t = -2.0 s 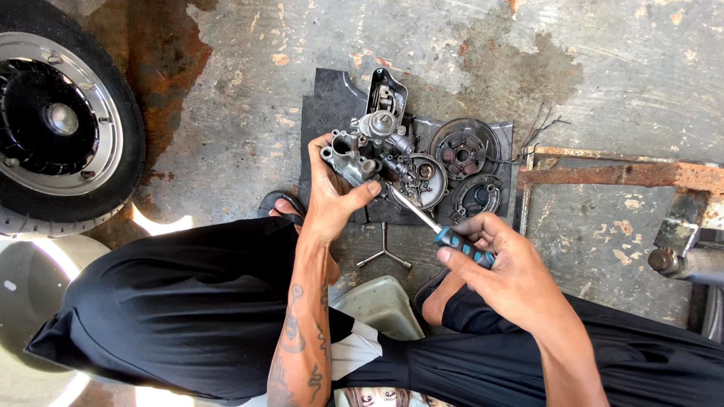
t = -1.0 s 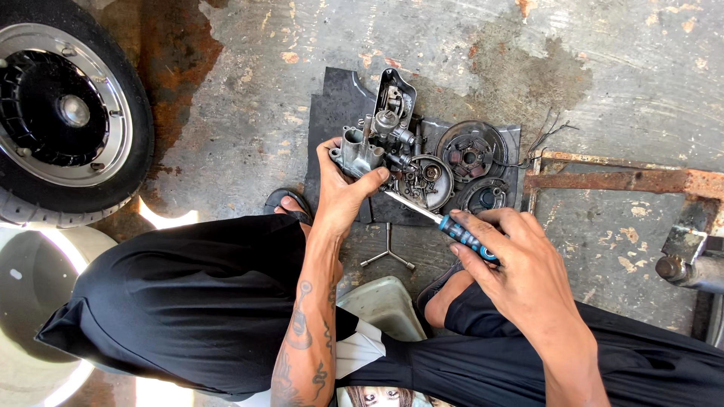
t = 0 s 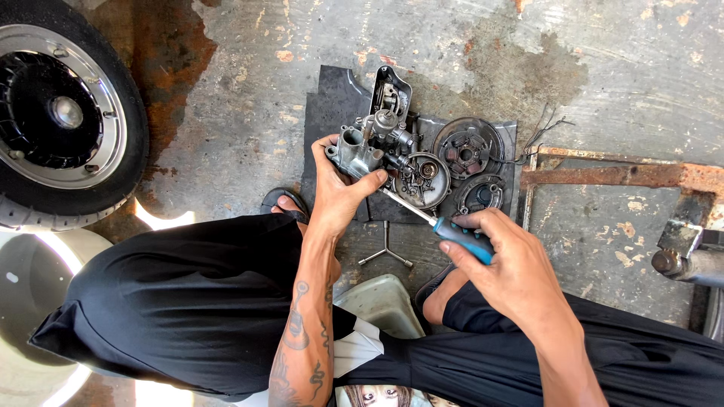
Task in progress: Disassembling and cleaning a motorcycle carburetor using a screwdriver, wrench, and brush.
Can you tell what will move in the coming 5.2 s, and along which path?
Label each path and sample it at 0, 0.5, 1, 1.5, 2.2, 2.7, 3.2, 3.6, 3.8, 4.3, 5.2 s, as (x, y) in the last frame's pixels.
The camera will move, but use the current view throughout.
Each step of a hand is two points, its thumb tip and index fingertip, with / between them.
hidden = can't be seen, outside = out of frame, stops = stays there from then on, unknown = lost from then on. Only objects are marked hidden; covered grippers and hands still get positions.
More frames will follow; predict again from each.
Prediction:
grey metal carburetor body: (371, 146) (370, 144) (368, 143) (369, 144) (368, 143) (368, 142) (370, 141) (370, 143) (373, 145) (395, 153) (406, 167)
blue and black screwdriver: (439, 225) (438, 227) (435, 227) (434, 229) (431, 229) (434, 228) (433, 231) (432, 236) (460, 229) (459, 207) (467, 209)
left hand: (382, 175)/(343, 141) (381, 174)/(340, 138) (380, 174)/(340, 141) (374, 172)/(335, 137) (376, 167)/(339, 138) (373, 162)/(339, 138) (378, 166)/(343, 137) (377, 166)/(342, 138) (379, 167)/(345, 140) (393, 175)/(365, 146) (423, 211)/(367, 155)
right hand: (448, 250)/(457, 222) (444, 246)/(447, 232) (440, 241)/(442, 224) (439, 248)/(444, 230) (435, 238)/(433, 226) (439, 237)/(439, 230) (436, 246)/(443, 236) (434, 241)/(429, 259) (437, 254)/(442, 260) (431, 217)/(432, 210) (435, 214)/(435, 208)

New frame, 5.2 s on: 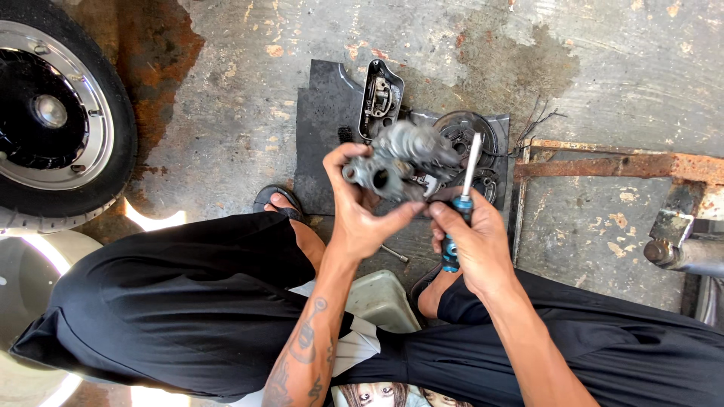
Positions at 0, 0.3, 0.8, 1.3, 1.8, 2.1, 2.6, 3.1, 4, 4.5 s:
grey metal carburetor body: (400, 163) (407, 177) (402, 171) (397, 165) (400, 166) (402, 171) (411, 177) (420, 174) (413, 164) (402, 159)
blue and black screwdriver: (463, 203) (471, 203) (463, 207) (455, 211) (447, 210) (453, 214) (446, 208) (437, 235) (441, 208) (434, 205)
left hand: (419, 206)/(361, 151) (423, 225)/(362, 174) (417, 214)/(358, 161) (413, 216)/(360, 153) (396, 196)/(364, 148) (389, 198)/(384, 150) (389, 206)/(389, 142) (415, 228)/(402, 154) (418, 209)/(403, 157) (406, 198)/(392, 157)
right hand: (431, 210)/(431, 204) (440, 211)/(443, 202) (431, 213)/(434, 212) (421, 210)/(423, 214) (418, 216)/(422, 205) (428, 214)/(446, 190) (412, 218)/(419, 192) (419, 217)/(423, 198) (429, 205)/(434, 187) (421, 197)/(423, 173)

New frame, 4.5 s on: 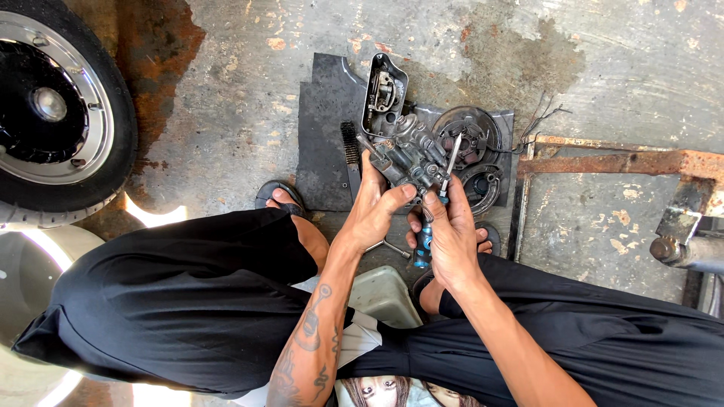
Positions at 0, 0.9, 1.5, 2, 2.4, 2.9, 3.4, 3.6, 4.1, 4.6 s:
grey metal carburetor body: (407, 155) (359, 141) (368, 144) stops
blue and black screwdriver: (440, 201) (443, 211) (444, 209) (442, 206) (443, 207) (443, 216) (442, 209) stops
left hand: (411, 195)/(398, 153) (373, 164)/(336, 136) (382, 173)/(346, 134) (378, 174)/(345, 133) (378, 174)/(345, 134) (382, 180)/(350, 135) (376, 179)/(342, 136) stops
right hand: (427, 193)/(429, 169) (446, 229)/(442, 201) (447, 226)/(446, 199) (446, 224)/(447, 195) (448, 222)/(449, 193) (446, 231)/(465, 225) (447, 214)/(452, 216) (442, 223)/(451, 221) (447, 223)/(455, 205) (448, 212)/(451, 217)

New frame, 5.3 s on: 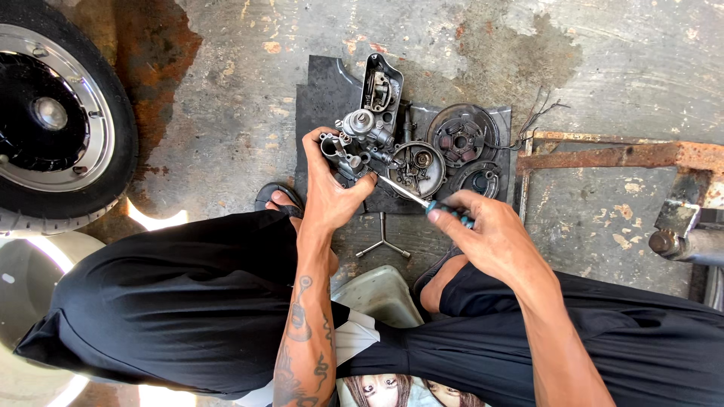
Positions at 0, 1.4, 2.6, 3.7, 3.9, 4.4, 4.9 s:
blue and black screwdriver: (430, 206) (425, 208) (426, 209) (417, 198) stops
left hand: (370, 177)/(335, 135) (369, 177)/(335, 137) (368, 174)/(331, 135) (358, 168)/(322, 146) (358, 169)/(324, 147) stops
right hand: (433, 216)/(442, 215) (433, 227)/(445, 213) (437, 204)/(435, 220) (434, 213)/(429, 190) stops

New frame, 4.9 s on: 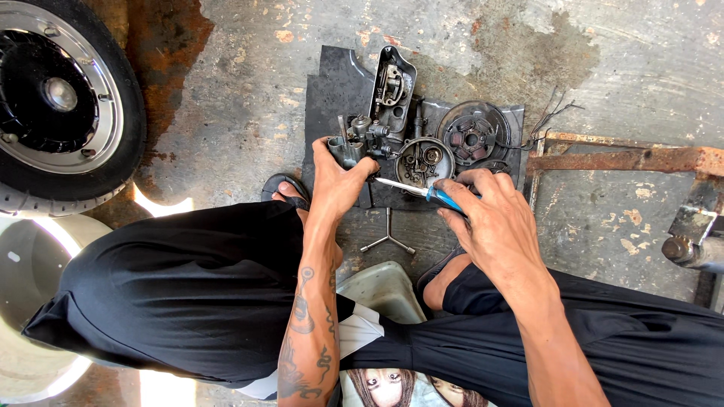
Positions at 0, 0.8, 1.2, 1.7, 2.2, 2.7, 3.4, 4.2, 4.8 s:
grey metal carburetor body: (363, 141) (367, 144) (364, 143) (362, 142) (361, 139) (360, 141) (364, 147) (366, 148) (375, 153)
blue and black screwdriver: (431, 198) (430, 204) (429, 204) (429, 201) (429, 195) (429, 195) (442, 184) (446, 184) (449, 192)
left hand: (372, 167)/(339, 143) (377, 170)/(343, 143) (374, 169)/(341, 142) (372, 169)/(338, 142) (370, 166)/(338, 141) (369, 165)/(336, 141) (377, 168)/(344, 152) (380, 169)/(350, 154) (386, 172)/(356, 153)

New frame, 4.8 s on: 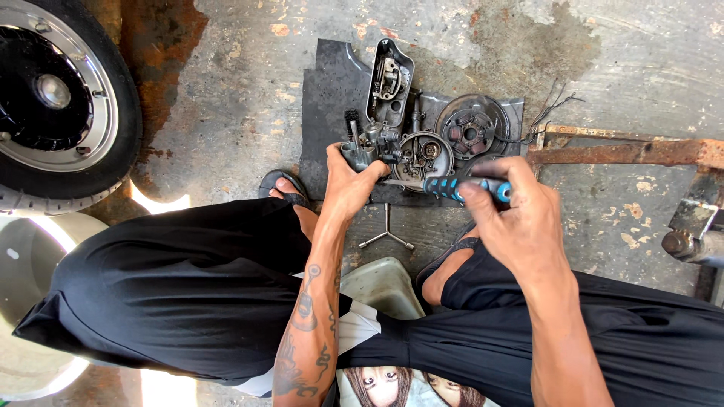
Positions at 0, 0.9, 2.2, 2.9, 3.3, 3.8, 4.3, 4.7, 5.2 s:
grey metal carburetor body: (371, 148) (368, 145) (367, 134) (397, 139) (405, 145) (365, 129) (381, 139) stops
blue and black screwdriver: (446, 188) (443, 183) (509, 189) (438, 193) (440, 200) (490, 181) (485, 189) (481, 189) (478, 185)
left hand: (383, 167)/(353, 148) (382, 169)/(352, 151) (380, 156)/(352, 144) (398, 156)/(383, 134) (402, 163)/(384, 134) (373, 148)/(353, 131) (394, 158)/(369, 144) stops
right hand: (465, 184)/(478, 174) (467, 199)/(478, 169) (494, 183)/(523, 166) (405, 188)/(423, 170) (415, 186)/(433, 178) (496, 185)/(533, 169) (494, 206)/(540, 196) (490, 199)/(542, 198) (485, 194)/(540, 189)

